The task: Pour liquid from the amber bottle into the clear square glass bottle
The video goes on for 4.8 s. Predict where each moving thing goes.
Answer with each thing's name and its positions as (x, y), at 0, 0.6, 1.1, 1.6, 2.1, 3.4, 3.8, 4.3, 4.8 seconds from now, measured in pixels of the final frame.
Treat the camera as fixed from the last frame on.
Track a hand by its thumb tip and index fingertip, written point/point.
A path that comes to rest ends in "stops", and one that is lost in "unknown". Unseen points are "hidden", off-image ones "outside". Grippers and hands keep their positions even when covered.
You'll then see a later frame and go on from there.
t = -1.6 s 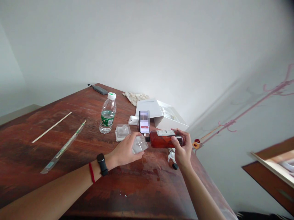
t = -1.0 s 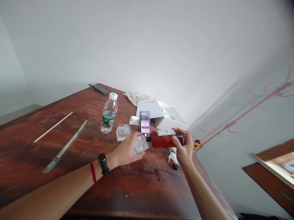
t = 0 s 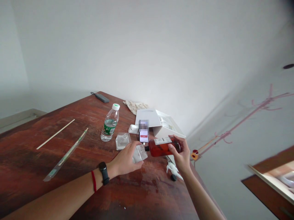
amber bottle: (163, 147) (162, 146) (162, 145) (161, 144) (160, 144) (162, 146) (161, 149) (159, 150) (157, 150)
right hand: (168, 144)/(173, 138) (167, 143)/(172, 136) (166, 142)/(171, 135) (165, 142)/(170, 134) (164, 141)/(169, 133) (168, 144)/(172, 138) (168, 148)/(171, 144) (166, 149)/(168, 146) (161, 154)/(160, 145)

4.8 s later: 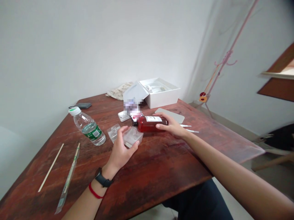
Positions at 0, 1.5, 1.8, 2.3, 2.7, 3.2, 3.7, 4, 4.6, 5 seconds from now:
amber bottle: (150, 124) (151, 125) (151, 125) (152, 124) (153, 134) (148, 153) (153, 137) (148, 135) (143, 152) (142, 153)
clear square glass bottle: (132, 137) (134, 137) (133, 137) (134, 137) (133, 137) (133, 137) (125, 133) (120, 132) (119, 130) (123, 130)
left hand: (137, 141)/(128, 127) (138, 142)/(130, 128) (138, 142)/(130, 128) (138, 142)/(130, 128) (138, 142)/(130, 128) (140, 143)/(131, 128) (131, 137)/(120, 125) (127, 134)/(111, 124) (126, 133)/(111, 124) (129, 133)/(116, 124)
right hand: (155, 126)/(152, 117) (151, 134)/(149, 119) (150, 135)/(149, 119) (151, 135)/(150, 118) (158, 149)/(147, 127) (158, 176)/(138, 145) (159, 156)/(147, 134) (151, 149)/(146, 131) (153, 176)/(137, 146) (160, 170)/(138, 141)

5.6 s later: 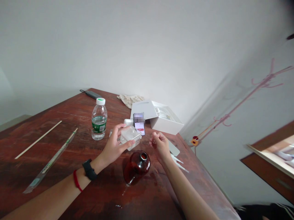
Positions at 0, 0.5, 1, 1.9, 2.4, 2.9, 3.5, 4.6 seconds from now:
amber bottle: (138, 167) (138, 167) (138, 167) (138, 167) (138, 168) (136, 158) (132, 150) (133, 149)
clear square glass bottle: (130, 137) (134, 140) (137, 140) (162, 131) (160, 133) stops
left hand: (134, 141)/(126, 127) (137, 143)/(129, 129) (137, 144)/(130, 128) (135, 153)/(144, 149) (135, 189)/(147, 156) (141, 168)/(144, 147) (138, 160)/(138, 141) (142, 158)/(135, 141)
right hand: (153, 133)/(153, 141) (142, 147)/(138, 132) (141, 148)/(137, 135) (167, 133)/(162, 127) (168, 134)/(160, 128) (167, 135)/(158, 127) (169, 133)/(162, 126) (166, 133)/(160, 128)

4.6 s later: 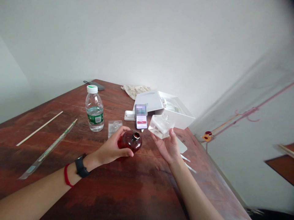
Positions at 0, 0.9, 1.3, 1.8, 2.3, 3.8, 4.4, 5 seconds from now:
left hand: (135, 155)/(132, 134) (135, 152)/(132, 133) (134, 145)/(130, 131) (137, 146)/(131, 130) stops
right hand: (170, 127)/(163, 121) (170, 127)/(163, 120) (169, 127)/(163, 120) (171, 127)/(164, 120) (174, 128)/(164, 121) (163, 132)/(162, 122) (169, 129)/(163, 122) (172, 128)/(162, 122)

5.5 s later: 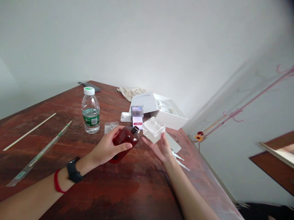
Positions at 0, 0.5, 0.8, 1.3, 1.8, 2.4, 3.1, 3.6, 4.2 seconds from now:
clear square glass bottle: (154, 130) (150, 132) (149, 134) (149, 133) (150, 134) stops
left hand: (133, 144)/(130, 131) (133, 144)/(130, 131) (134, 146)/(128, 127) (135, 148)/(127, 128) (135, 149)/(128, 129) (136, 151)/(130, 130) stops
right hand: (163, 132)/(155, 125) (158, 137)/(151, 127) (156, 138)/(150, 127) (154, 140)/(151, 124) stops

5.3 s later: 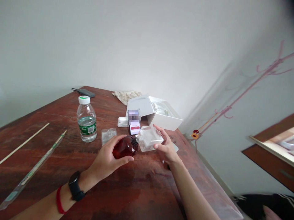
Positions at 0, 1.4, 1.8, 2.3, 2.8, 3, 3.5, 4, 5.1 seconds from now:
right hand: (152, 146)/(153, 126) (152, 148)/(153, 125) (153, 149)/(153, 125) (152, 149)/(154, 126) (152, 148)/(153, 126) (152, 148)/(154, 126) (152, 147)/(153, 125) (153, 148)/(157, 126) (153, 148)/(158, 131)

